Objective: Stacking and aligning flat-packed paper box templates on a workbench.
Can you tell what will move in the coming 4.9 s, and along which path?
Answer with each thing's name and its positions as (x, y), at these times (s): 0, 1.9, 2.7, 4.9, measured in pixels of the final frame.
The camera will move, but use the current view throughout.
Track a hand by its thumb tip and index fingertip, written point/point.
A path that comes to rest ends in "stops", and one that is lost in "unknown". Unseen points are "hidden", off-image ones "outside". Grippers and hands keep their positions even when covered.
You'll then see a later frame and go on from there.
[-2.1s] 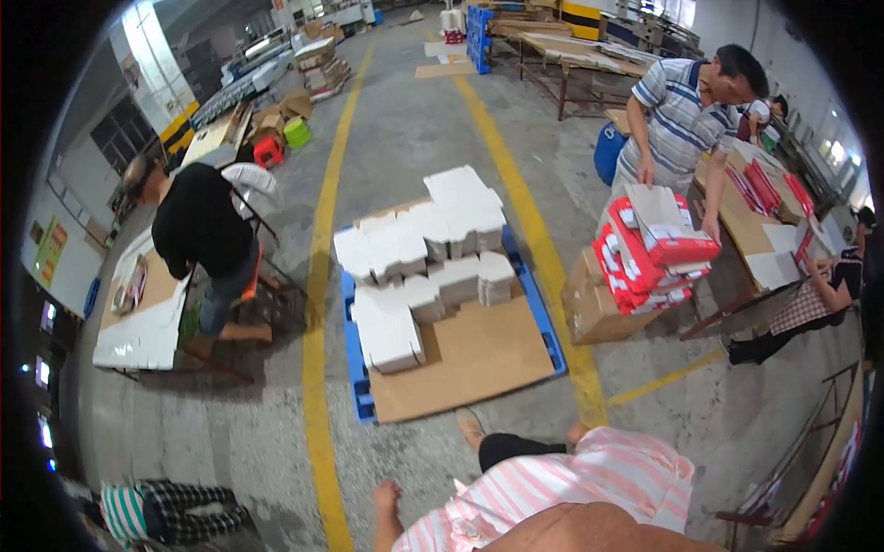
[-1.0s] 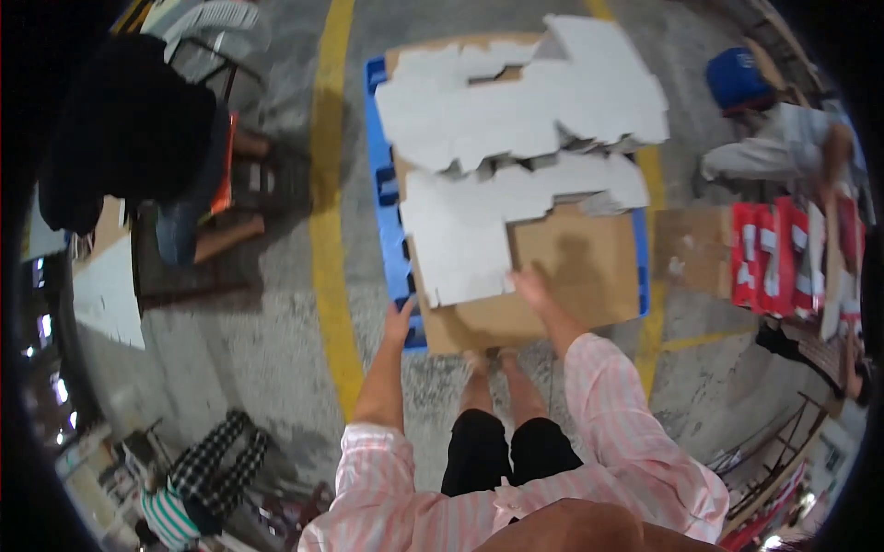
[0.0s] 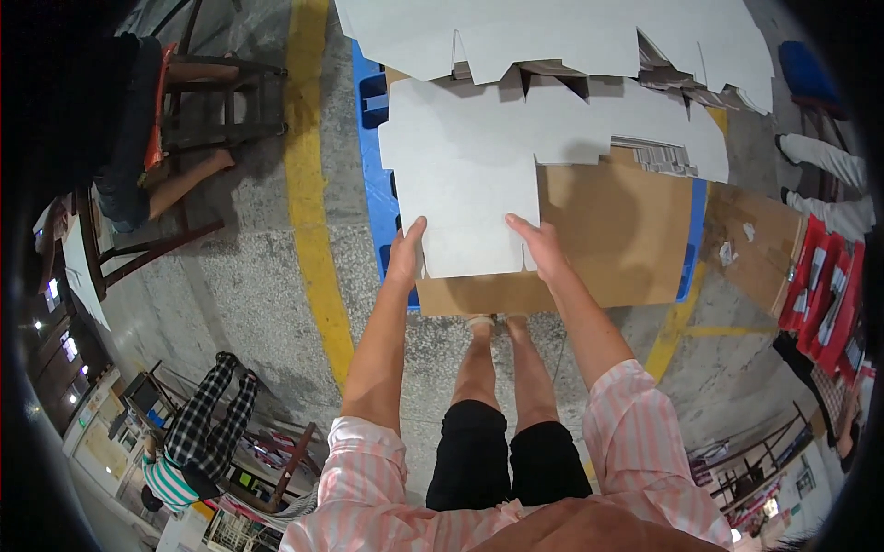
stack of white box templates: (472, 166) (509, 244) (573, 389) (726, 516)
left hand: (423, 220)/(420, 220) (424, 293)/(448, 279) (407, 408)/(437, 379) unknown
right hand: (511, 220)/(513, 222) (632, 177)/(611, 178) (712, 424)/(695, 395) (695, 550)/(700, 540)

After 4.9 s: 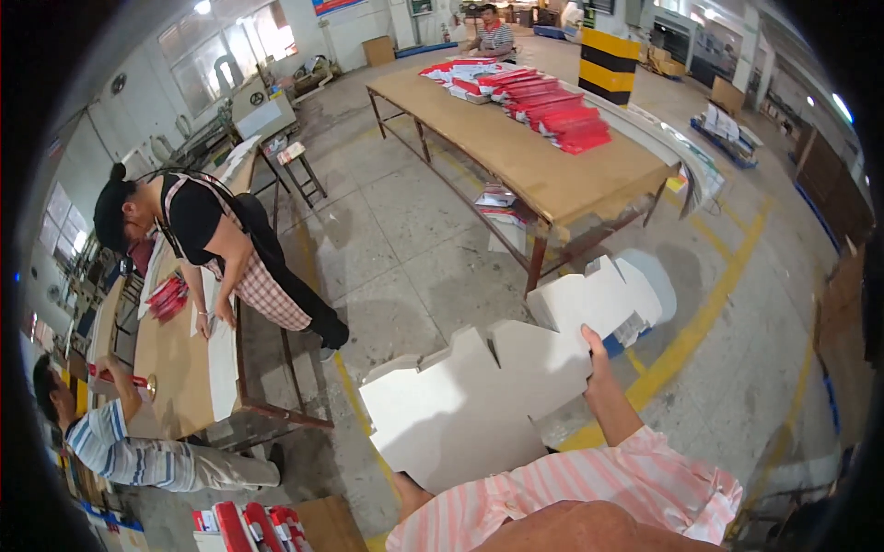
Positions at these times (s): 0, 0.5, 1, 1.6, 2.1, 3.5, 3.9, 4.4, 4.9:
stack of white box templates: (477, 396) (445, 248) (439, 185) (455, 179) (459, 185) (484, 165) (530, 183) (559, 189) (549, 196)
right hand: (588, 328)/(568, 327) (514, 184)/(506, 192) (485, 139)/(479, 148) (473, 137)/(471, 147) (481, 141)/(480, 153) (539, 165)/(538, 176) (591, 163)/(587, 173) (614, 216)/(623, 224) (580, 214)/(585, 226)

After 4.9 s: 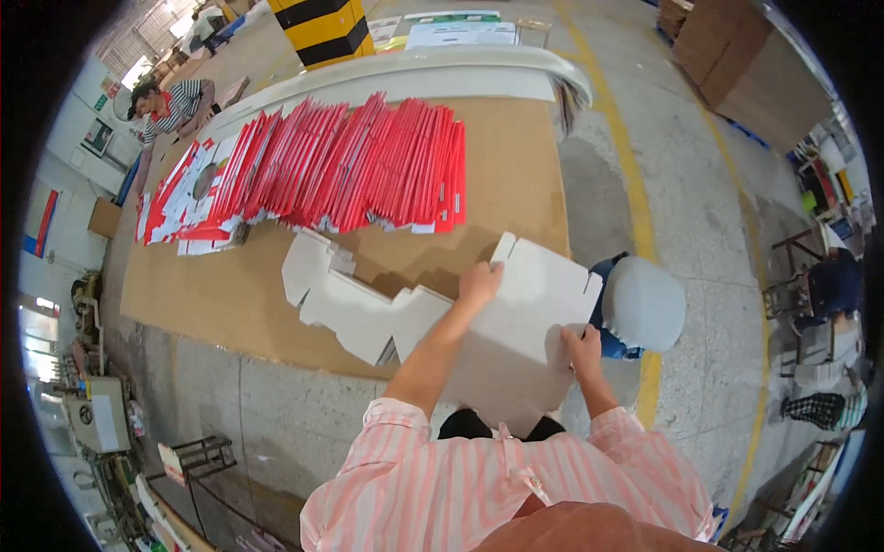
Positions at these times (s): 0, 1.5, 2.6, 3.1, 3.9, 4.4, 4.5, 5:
stack of white box templates: (497, 331) (373, 445) (149, 420) (118, 383) (105, 303) (139, 288) stops
left hand: (501, 265)/(487, 275) (291, 441)/(306, 424) (151, 444)/(152, 431) (120, 408)/(122, 397) (94, 305)/(97, 299) (115, 289)/(118, 280) (118, 291)/(122, 282) (118, 285)/(125, 277)
right hand: (566, 333)/(576, 332) (501, 470)/(513, 444) (146, 406)/(150, 390) (117, 371)/(121, 358) (112, 310)/(121, 297) (167, 297)/(172, 293) (160, 299)/(166, 294) (149, 300)/(159, 292)

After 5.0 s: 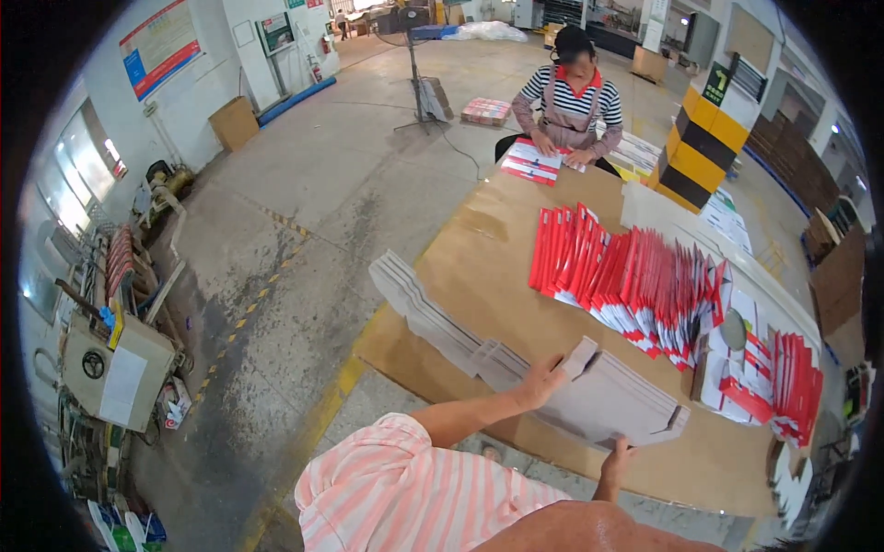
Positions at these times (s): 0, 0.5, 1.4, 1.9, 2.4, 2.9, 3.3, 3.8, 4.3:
stack of white box templates: (580, 397) (574, 403) (575, 395) (545, 409) (532, 407) (524, 405) stops
left hand: (566, 378)/(573, 364) (462, 365)/(470, 328) (468, 361)/(463, 338) (441, 386)/(426, 372) (447, 365)/(438, 347) (361, 319)/(357, 325) (364, 323)/(368, 327) (363, 331)/(364, 325) (445, 380)/(446, 349)
right hand: (621, 441)/(632, 430) (622, 444)/(637, 436) (641, 438)/(643, 434) (611, 404)/(616, 410) (568, 480)/(577, 489) (567, 468)/(557, 468) (569, 471)/(563, 468) (566, 470)/(569, 465) (571, 470)/(571, 469)

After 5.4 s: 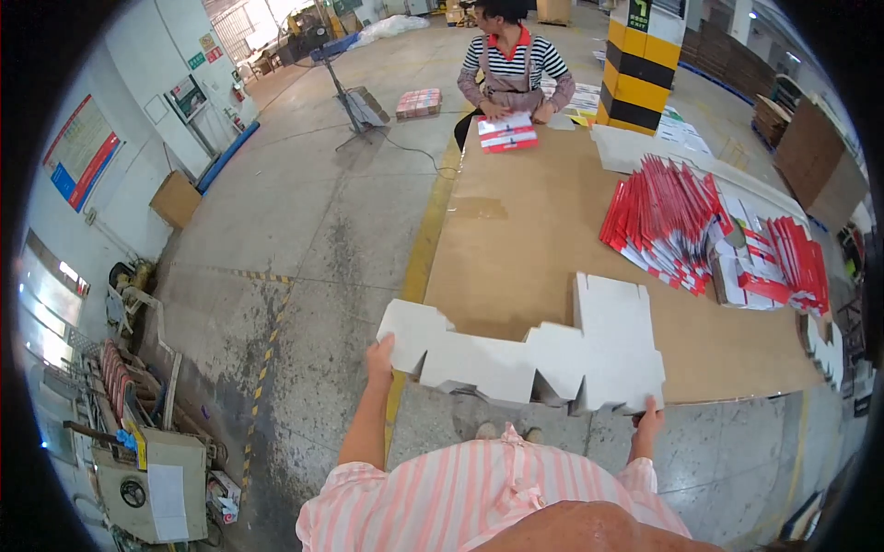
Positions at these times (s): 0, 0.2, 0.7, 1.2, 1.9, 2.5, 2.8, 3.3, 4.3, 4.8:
stack of white box templates: (580, 359) (593, 363) (576, 362) (580, 376) (580, 374) (599, 314) (613, 336) (618, 338) (615, 360) (624, 349)
left hand: (388, 334)/(392, 334) (400, 340)/(404, 340) (399, 350)/(395, 352) (394, 348)/(394, 350) (564, 321)/(560, 326) (575, 284)/(564, 282) (601, 330)/(588, 315) (592, 337)/(578, 315) (514, 343)/(519, 333) (513, 357)/(494, 323)
right hand: (656, 396)/(652, 398) (657, 410)/(652, 414) (639, 410)/(633, 416) (638, 426)/(633, 425) (642, 410)/(641, 401) (637, 381)/(635, 362) (634, 376)/(636, 358) (660, 355)/(665, 336) (672, 378)/(675, 370) (671, 372)/(679, 358)

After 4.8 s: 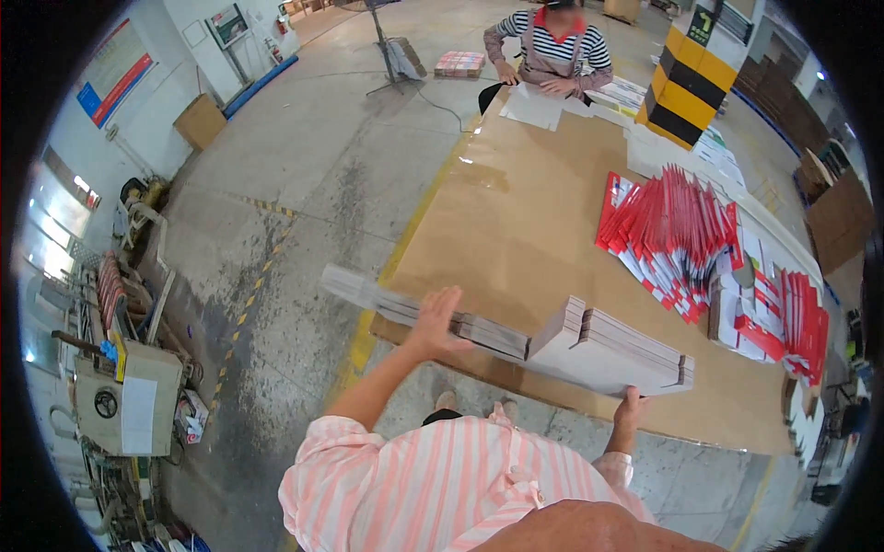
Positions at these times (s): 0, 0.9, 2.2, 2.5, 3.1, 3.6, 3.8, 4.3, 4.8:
stack of white box templates: (587, 352) (580, 348) (528, 378) (533, 367) (535, 366) (560, 367) (562, 364) (549, 368) (574, 384)
left hand: (468, 330)/(456, 292) (436, 329)/(427, 306) (347, 309)/(354, 311) (348, 299)/(357, 300) (367, 308)/(375, 306) (452, 329)/(437, 306) (553, 390)/(547, 363) (356, 300)/(366, 295) (494, 334)/(475, 313)
right hand: (635, 390)/(648, 377) (646, 381)/(654, 374) (579, 427)/(607, 428) (580, 427)/(572, 428) (591, 399)/(612, 395) (563, 363)/(587, 347) (560, 366)/(583, 348) (568, 363)/(592, 347) unknown

